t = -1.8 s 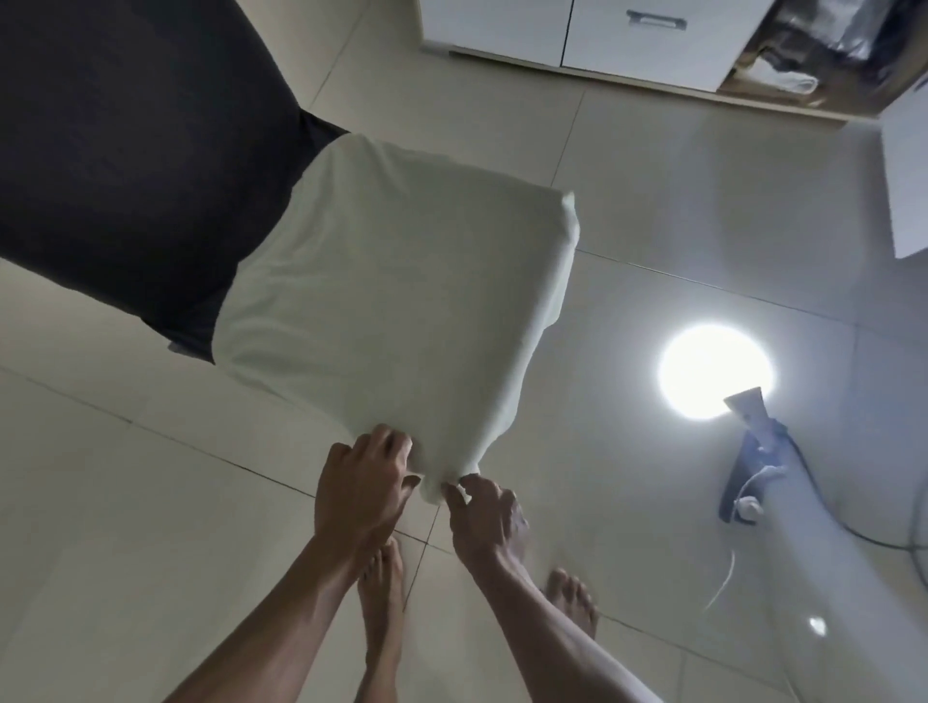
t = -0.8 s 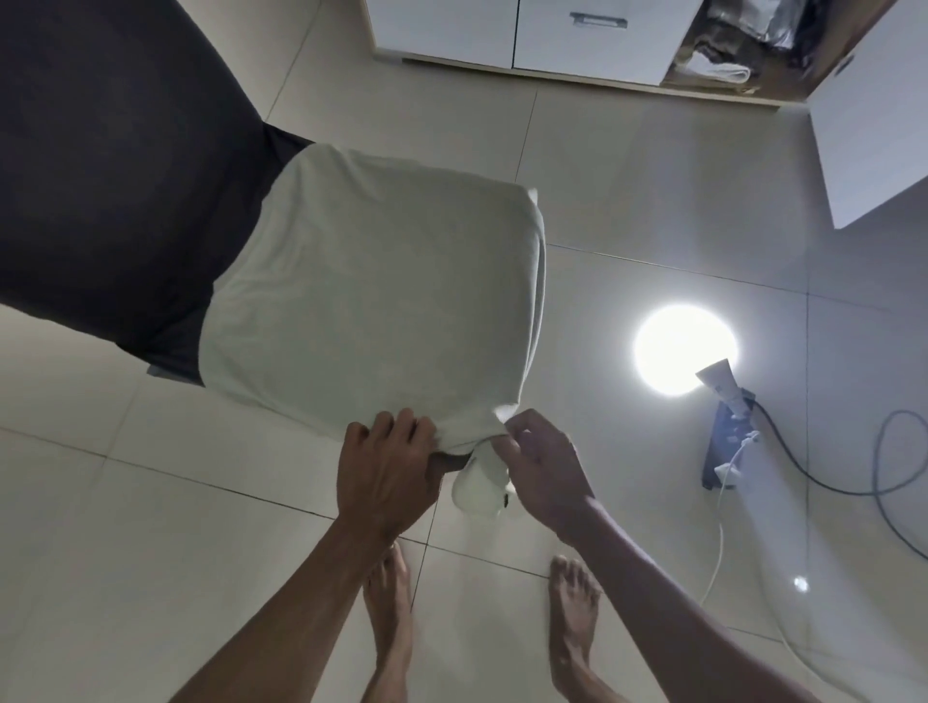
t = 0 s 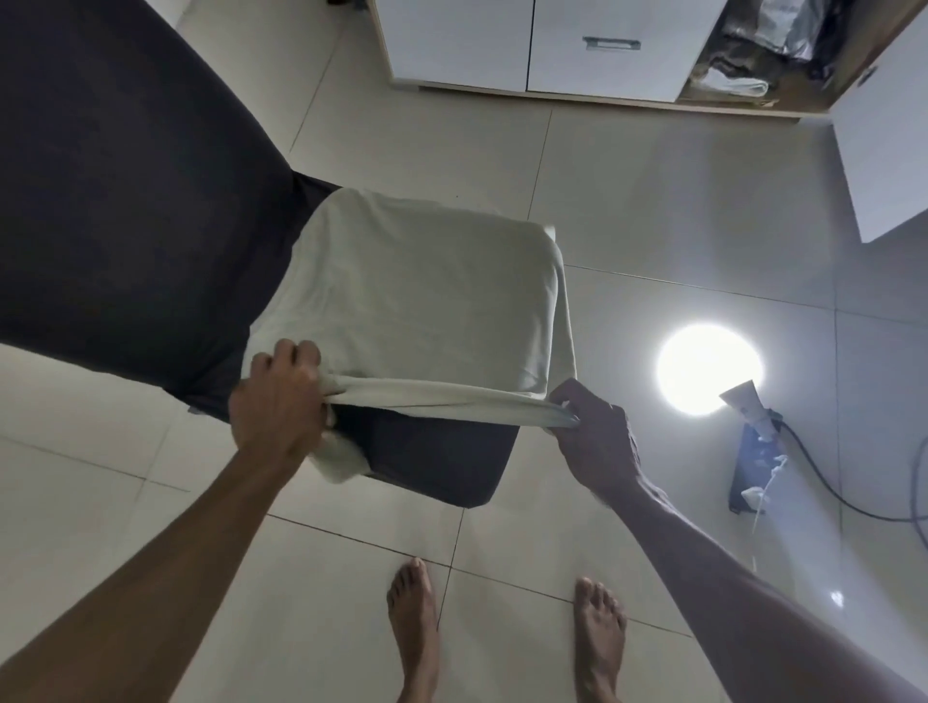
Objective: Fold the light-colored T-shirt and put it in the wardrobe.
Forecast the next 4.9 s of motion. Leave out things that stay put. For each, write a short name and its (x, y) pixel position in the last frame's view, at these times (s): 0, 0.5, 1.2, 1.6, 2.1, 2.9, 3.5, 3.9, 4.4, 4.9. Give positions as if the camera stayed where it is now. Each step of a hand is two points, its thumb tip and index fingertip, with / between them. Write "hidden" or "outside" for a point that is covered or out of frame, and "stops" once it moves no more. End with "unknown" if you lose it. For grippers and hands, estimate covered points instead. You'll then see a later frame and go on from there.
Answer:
pale green printed T-shirt: (420, 312) (406, 300) (419, 343) (414, 344) (413, 312) (397, 317) (390, 305) (388, 305) (418, 305) (424, 306)
left hand: (308, 402)/(305, 372) (267, 342)/(287, 329) (226, 481)/(248, 462) (264, 408)/(258, 397) (299, 321)/(283, 299) (261, 371)/(248, 375) (244, 370)/(236, 374) (328, 341)/(313, 329) (473, 365)/(437, 328) (466, 411)/(441, 327)
right hand: (550, 415)/(553, 409) (522, 399)/(540, 428) (553, 528)/(556, 514) (542, 498)/(571, 522) (547, 355)/(556, 370) (345, 284)/(364, 277) (394, 245)/(400, 235) (474, 310)/(476, 297) (549, 344)/(564, 349) (559, 358)/(574, 353)

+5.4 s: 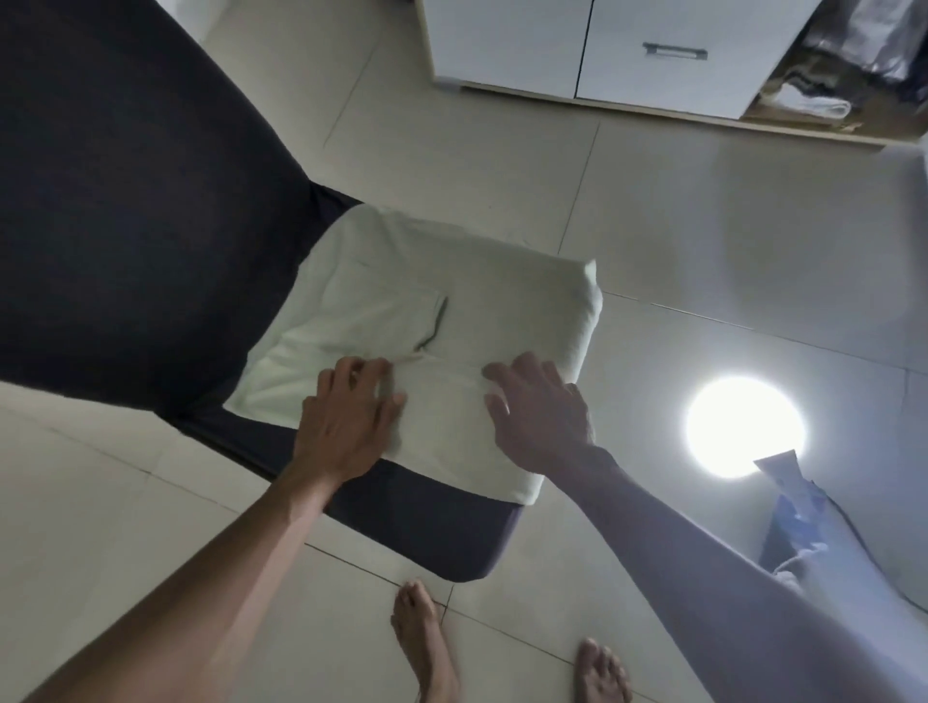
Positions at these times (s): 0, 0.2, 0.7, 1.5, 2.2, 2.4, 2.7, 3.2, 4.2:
pale green printed T-shirt: (432, 348) (421, 346) (410, 347) (409, 349) (392, 334) (396, 338) (411, 343) (405, 341) (416, 341)
left hand: (401, 391)/(385, 366) (315, 373)/(295, 357) (300, 376)/(269, 378) (349, 300)/(361, 248) (250, 379)/(253, 349) (242, 433)/(249, 383) (296, 333)/(291, 342) (328, 377)/(330, 364) (313, 299)/(310, 304)
right hand: (489, 391)/(486, 371) (444, 339)/(452, 319) (349, 275)/(364, 273) (397, 299)/(405, 280) (362, 413)/(346, 390) (372, 431)/(371, 409) (398, 373)/(410, 360) (378, 401)/(379, 381) (397, 343)/(404, 346)

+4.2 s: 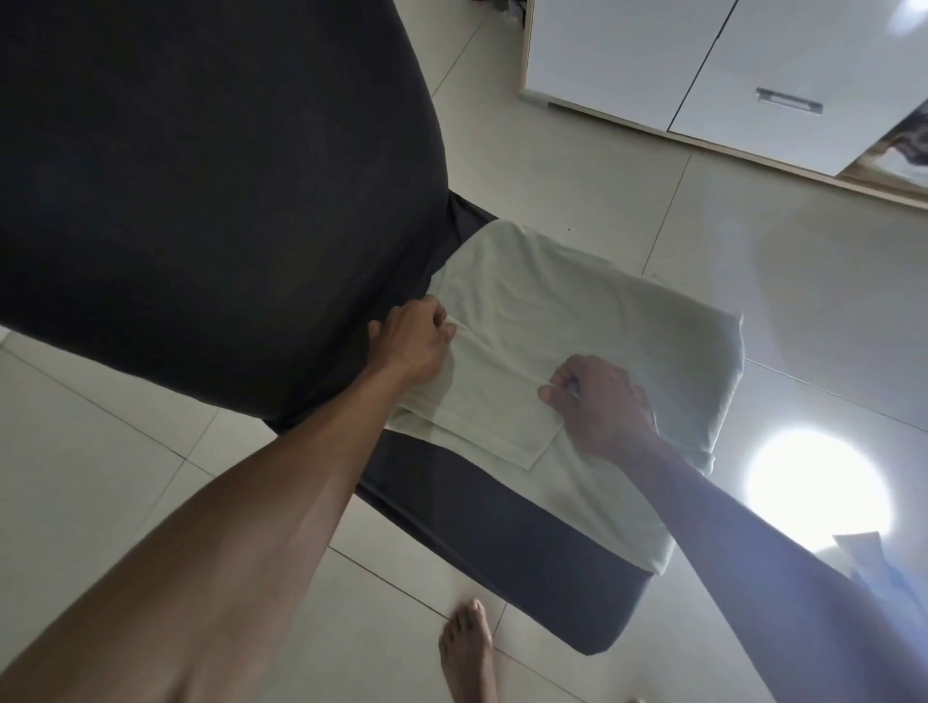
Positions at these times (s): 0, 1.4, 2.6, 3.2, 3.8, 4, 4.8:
pale green printed T-shirt: (566, 384) (601, 392) (601, 384) (638, 421) (575, 417) (578, 413) (562, 395)
left hand: (450, 320)/(445, 324) (652, 426)/(605, 385) (730, 277)/(669, 255) (621, 281)/(609, 288) (503, 426)/(504, 392) (503, 451)/(509, 413) (469, 247)/(461, 252)
right hand: (546, 383)/(556, 389) (712, 453)/(717, 436) (761, 344)/(797, 333) (820, 448)/(842, 418) (733, 521)/(723, 479) (643, 450)/(641, 424) (506, 495)/(502, 457)

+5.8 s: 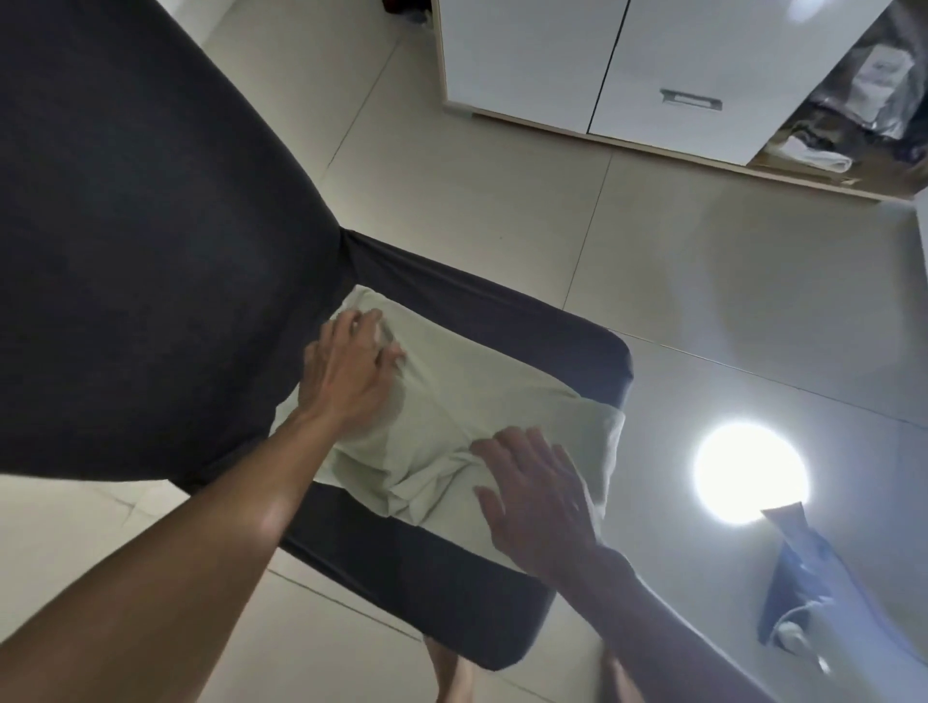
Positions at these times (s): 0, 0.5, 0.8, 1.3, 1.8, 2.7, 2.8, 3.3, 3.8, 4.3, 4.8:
pale green printed T-shirt: (457, 432) (446, 436) (450, 437) (448, 432) stops
left hand: (392, 346)/(377, 320) (347, 502)/(368, 435) (333, 445)/(350, 428) (349, 446)/(356, 412) (350, 461)/(355, 452) (356, 360)/(354, 362) (350, 345)/(350, 344) (361, 311)/(354, 268) (364, 365)/(351, 387) (366, 363)/(352, 387) (414, 350)/(396, 342)
right hand: (485, 496)/(479, 458) (437, 479)/(441, 462) (423, 470)/(453, 459) (423, 417)/(424, 424) (434, 473)/(441, 474) (488, 381)/(497, 349) (486, 376)/(490, 345) (491, 381)/(474, 348) (489, 391)/(501, 375) (494, 353)/(493, 355) (500, 371)/(495, 349)

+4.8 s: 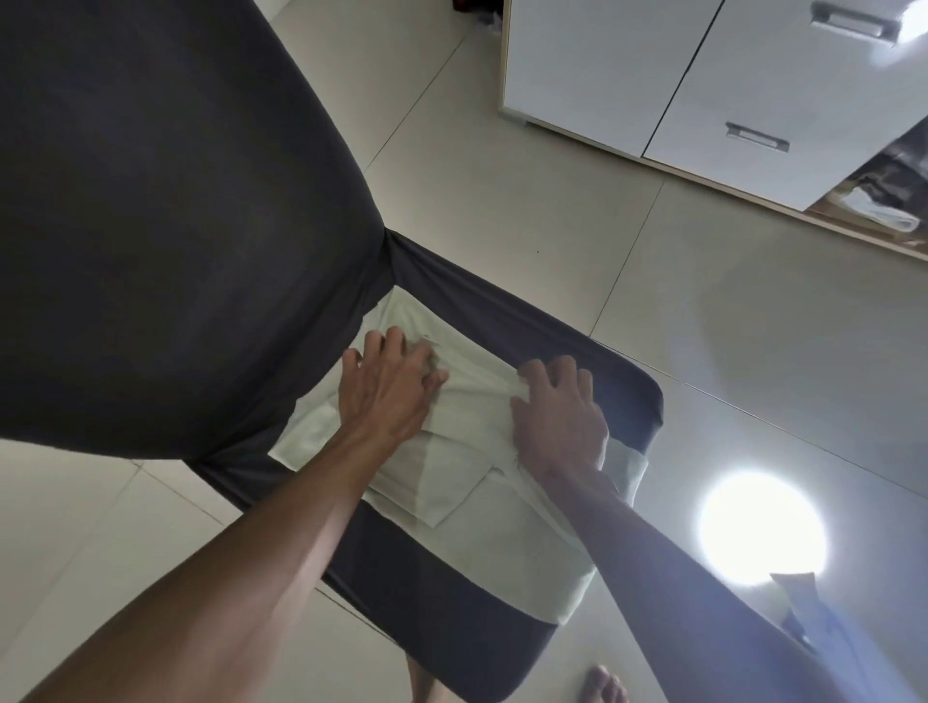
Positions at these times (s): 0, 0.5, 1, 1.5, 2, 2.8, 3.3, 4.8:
pale green printed T-shirt: (461, 449) (468, 451) (461, 456) (464, 453) (468, 455) (496, 471) (510, 481) outside
left hand: (443, 364)/(426, 353) (496, 479)/(495, 452) (493, 530)/(460, 511) (505, 549)/(472, 591) (600, 562)/(605, 566) (629, 560)/(612, 575) (606, 554)/(542, 582) outside
right hand: (528, 400)/(527, 377) (558, 518)/(515, 472) (626, 498)/(595, 462) (614, 462)/(627, 416) (620, 493)/(630, 451) (635, 517)/(638, 466) (622, 531)/(600, 501) outside

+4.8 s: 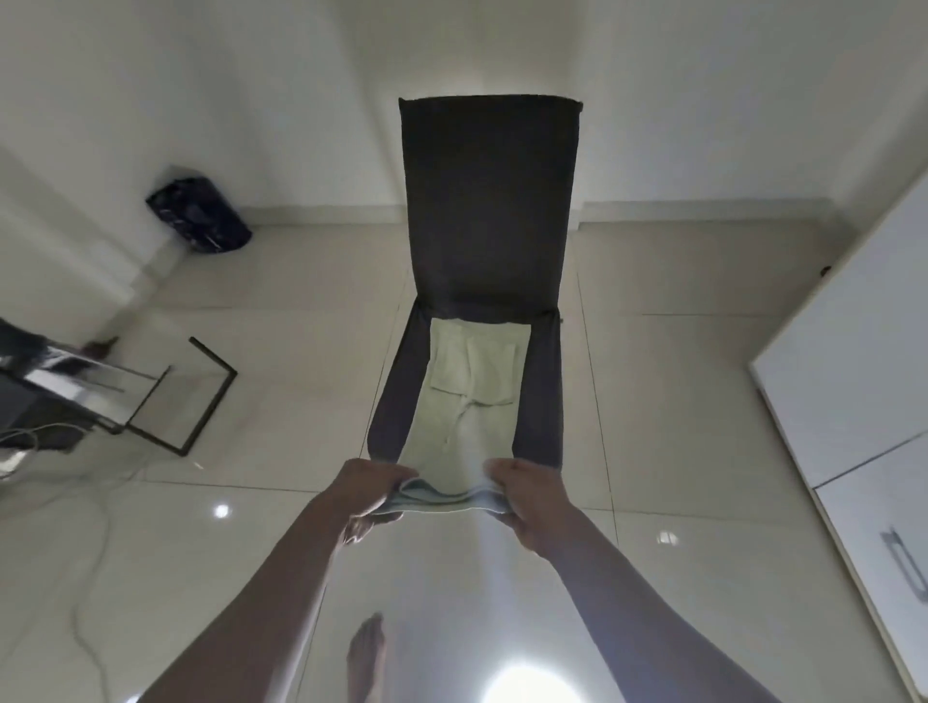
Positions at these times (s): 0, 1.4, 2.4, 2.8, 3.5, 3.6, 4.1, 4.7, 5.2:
pale green printed T-shirt: (464, 413) (470, 379) (471, 376) (472, 377) (470, 383) (470, 384) (463, 349) (458, 349) (461, 300)
left hand: (419, 485)/(415, 484) (462, 325)/(449, 338) (450, 331)/(434, 327) (432, 387)/(424, 401) (425, 433)/(409, 439) (424, 432)/(404, 435) (488, 378)/(468, 379) (447, 319)/(447, 326) (418, 270)/(425, 272)
right hand: (483, 473)/(482, 471) (501, 333)/(505, 347) (509, 340)/(523, 337) (504, 399)/(507, 406) (499, 431)/(519, 438) (488, 425)/(507, 443) (460, 410)/(461, 401) (478, 376)/(468, 393) (501, 263)/(504, 274)

